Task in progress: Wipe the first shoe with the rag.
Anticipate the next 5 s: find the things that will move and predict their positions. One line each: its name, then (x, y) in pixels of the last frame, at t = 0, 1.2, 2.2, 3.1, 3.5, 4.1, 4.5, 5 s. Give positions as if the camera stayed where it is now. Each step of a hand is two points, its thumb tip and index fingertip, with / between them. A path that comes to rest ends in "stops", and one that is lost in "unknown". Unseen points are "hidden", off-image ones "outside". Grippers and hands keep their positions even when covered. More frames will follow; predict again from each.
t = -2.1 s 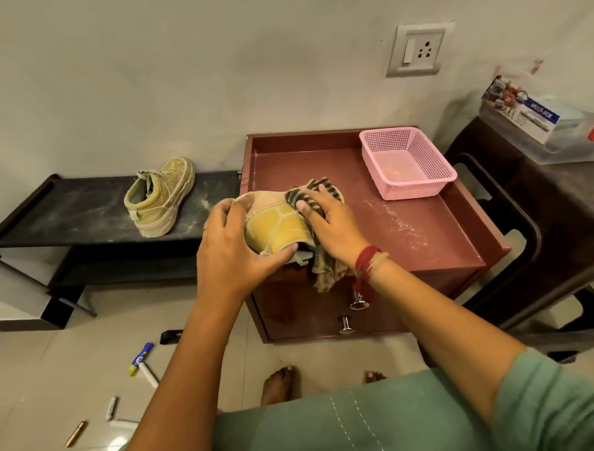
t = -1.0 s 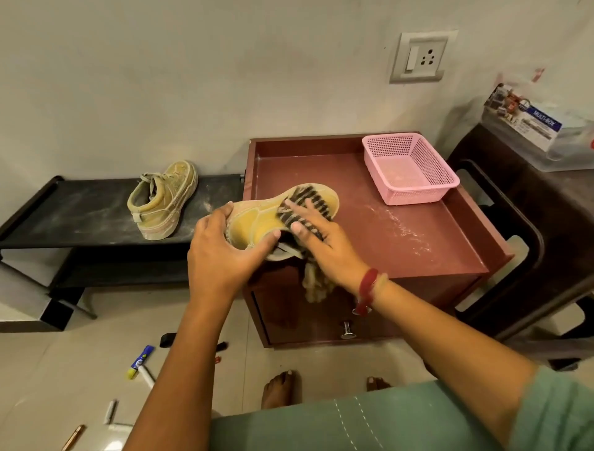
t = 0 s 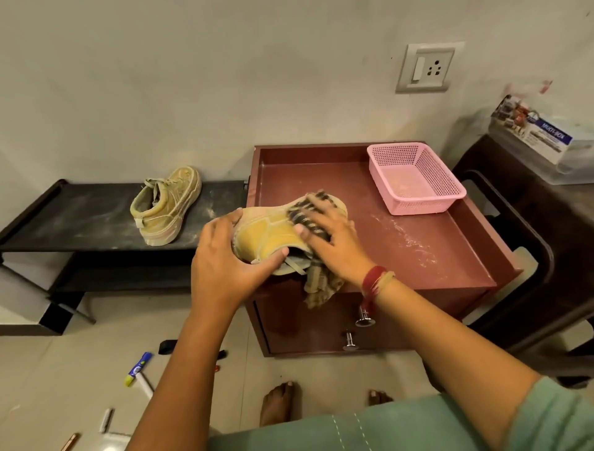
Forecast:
yellow sneaker: (281, 232) (284, 232) (284, 229) (280, 227) (281, 227) (280, 228) (269, 229) (284, 226)
striped rag: (317, 237) (318, 236) (332, 245) (317, 240) (327, 240) (331, 236) (309, 232) (338, 245)
left hand: (285, 248)/(241, 209) (297, 248)/(250, 204) (286, 243)/(240, 205) (269, 226)/(231, 202) stops
right hand: (296, 225)/(296, 205) (297, 218)/(292, 207) (320, 215)/(319, 199) (312, 215)/(315, 192) (318, 219)/(320, 197) (316, 211)/(320, 192) (292, 234)/(282, 212) (339, 202)/(343, 196)

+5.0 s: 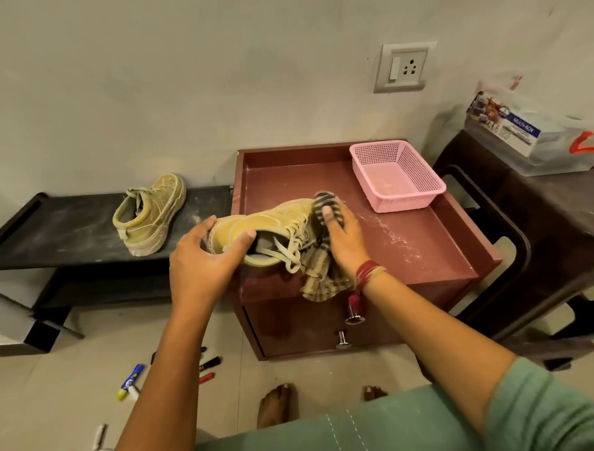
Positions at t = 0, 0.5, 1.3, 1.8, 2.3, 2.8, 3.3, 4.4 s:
yellow sneaker: (267, 231) (264, 231) (265, 230) (271, 236) (275, 211) (305, 224) (296, 221) (259, 230)
striped rag: (323, 245) (312, 246) (312, 250) (345, 247) (376, 205) (326, 197) (326, 208) (299, 226)
left hand: (249, 230)/(214, 211) (248, 227)/(213, 211) (246, 230)/(215, 212) (258, 254)/(221, 215) (307, 222)/(218, 147) (346, 233)/(290, 159) (347, 241)/(274, 164) (297, 246)/(224, 187)
right hand: (322, 203)/(326, 197) (300, 220)/(304, 198) (303, 226)/(308, 199) (353, 196)/(347, 198) (393, 161)/(381, 158) (310, 201)/(296, 170) (308, 199)/(296, 170) (274, 203)/(264, 186)

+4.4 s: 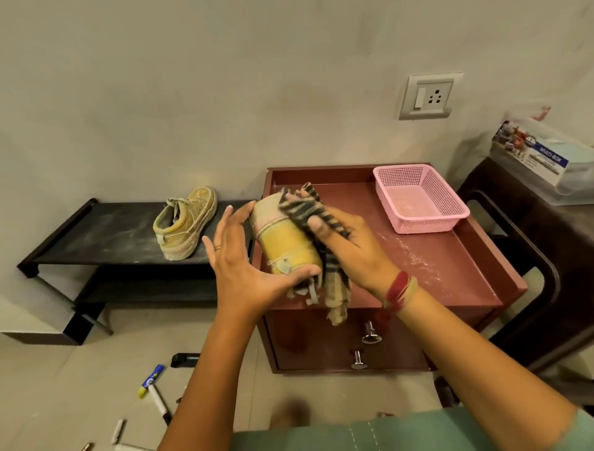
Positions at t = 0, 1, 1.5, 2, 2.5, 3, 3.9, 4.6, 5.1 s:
yellow sneaker: (286, 242) (278, 254) (266, 272) (268, 268) (290, 261) (282, 264) (293, 263) stops
striped rag: (322, 240) (325, 251) (298, 256) (302, 253) (337, 261) (315, 254) (330, 254) (328, 259) (334, 253)
left hand: (320, 258)/(258, 202) (285, 288)/(243, 219) (287, 291)/(253, 233) (296, 286)/(259, 229) (295, 289)/(258, 226) (303, 291)/(259, 228) (304, 294)/(263, 228) (298, 298)/(265, 231) (306, 297)/(265, 227)
right hand: (301, 218)/(293, 203) (316, 203)/(307, 209) (268, 259)/(263, 239) (273, 254)/(266, 233) (317, 216)/(313, 222) (288, 247)/(285, 230) (309, 238)/(308, 222) (304, 252)/(302, 229) (308, 251)/(308, 228)

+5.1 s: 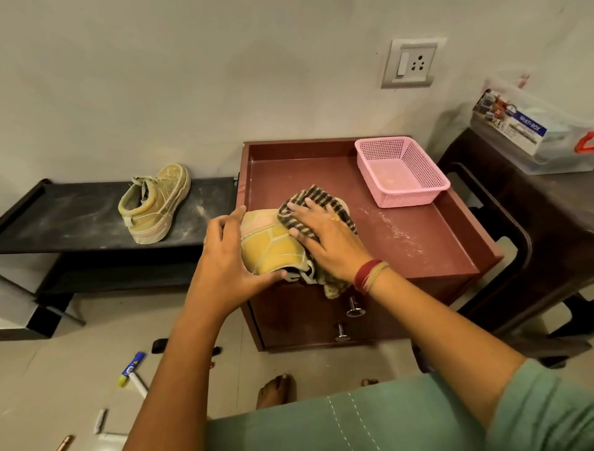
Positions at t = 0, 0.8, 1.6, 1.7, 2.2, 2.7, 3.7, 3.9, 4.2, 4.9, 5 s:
yellow sneaker: (277, 242) (278, 239) (282, 234) (283, 234) (287, 230) (290, 228) (290, 228) (291, 228) (288, 228) (251, 233) (252, 231)
striped rag: (318, 229) (338, 246) (340, 248) (336, 240) (353, 237) (338, 247) (344, 239) (348, 245) (341, 246) (288, 223) (285, 224)
left hand: (291, 275)/(245, 203) (290, 278)/(247, 203) (288, 264)/(265, 208) (293, 264)/(268, 211) (292, 260)/(269, 205) (288, 254)/(269, 205) (288, 257)/(270, 204) (287, 262)/(272, 206) (284, 262)/(271, 207) (281, 252)/(216, 171) (284, 253)/(216, 170)
right hand: (291, 227)/(290, 203) (314, 212)/(316, 198) (322, 211)/(327, 191) (315, 216)/(316, 193) (362, 187)/(357, 186) (327, 214)/(331, 194) (323, 210)/(324, 196) (350, 196)/(344, 203) (336, 201)/(332, 204) (242, 216)/(238, 187) (252, 221)/(248, 190)

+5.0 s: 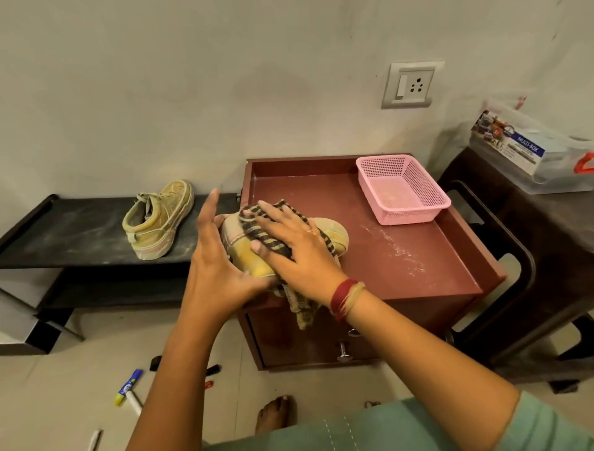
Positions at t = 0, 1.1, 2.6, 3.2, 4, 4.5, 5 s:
yellow sneaker: (252, 251) (278, 243) (279, 248) (278, 249) (307, 217) (312, 200) (302, 192)
striped rag: (286, 244) (339, 251) (329, 254) (326, 236) (353, 217) (348, 227) (342, 231)
left hand: (285, 273)/(218, 191) (285, 273)/(227, 200) (280, 280)/(224, 213) (281, 279)/(225, 211) (289, 256)/(291, 162) (298, 219)/(316, 141) (267, 195)/(275, 174)
right hand: (253, 241)/(249, 210) (333, 221)/(338, 213) (327, 228)/(332, 219) (318, 231)/(328, 210) (358, 203)/(358, 178) (350, 196)/(351, 179) (345, 195)/(339, 183)

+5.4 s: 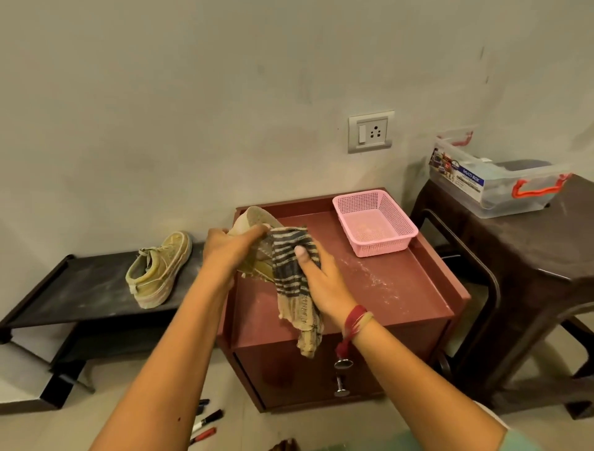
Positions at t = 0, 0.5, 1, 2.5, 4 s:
yellow sneaker: (258, 244) (291, 254) (283, 256) (237, 272) (234, 286)
striped rag: (294, 277) (314, 245) (307, 250) (285, 296) (263, 306)
left hand: (272, 221)/(242, 231) (301, 262)/(282, 205) (307, 254)/(278, 211) (247, 292)/(212, 255) (243, 315)/(213, 270)
right hand: (296, 244)/(287, 236) (314, 244)/(299, 218) (303, 249)/(292, 229) (270, 265)/(261, 252) (261, 311)/(239, 291)

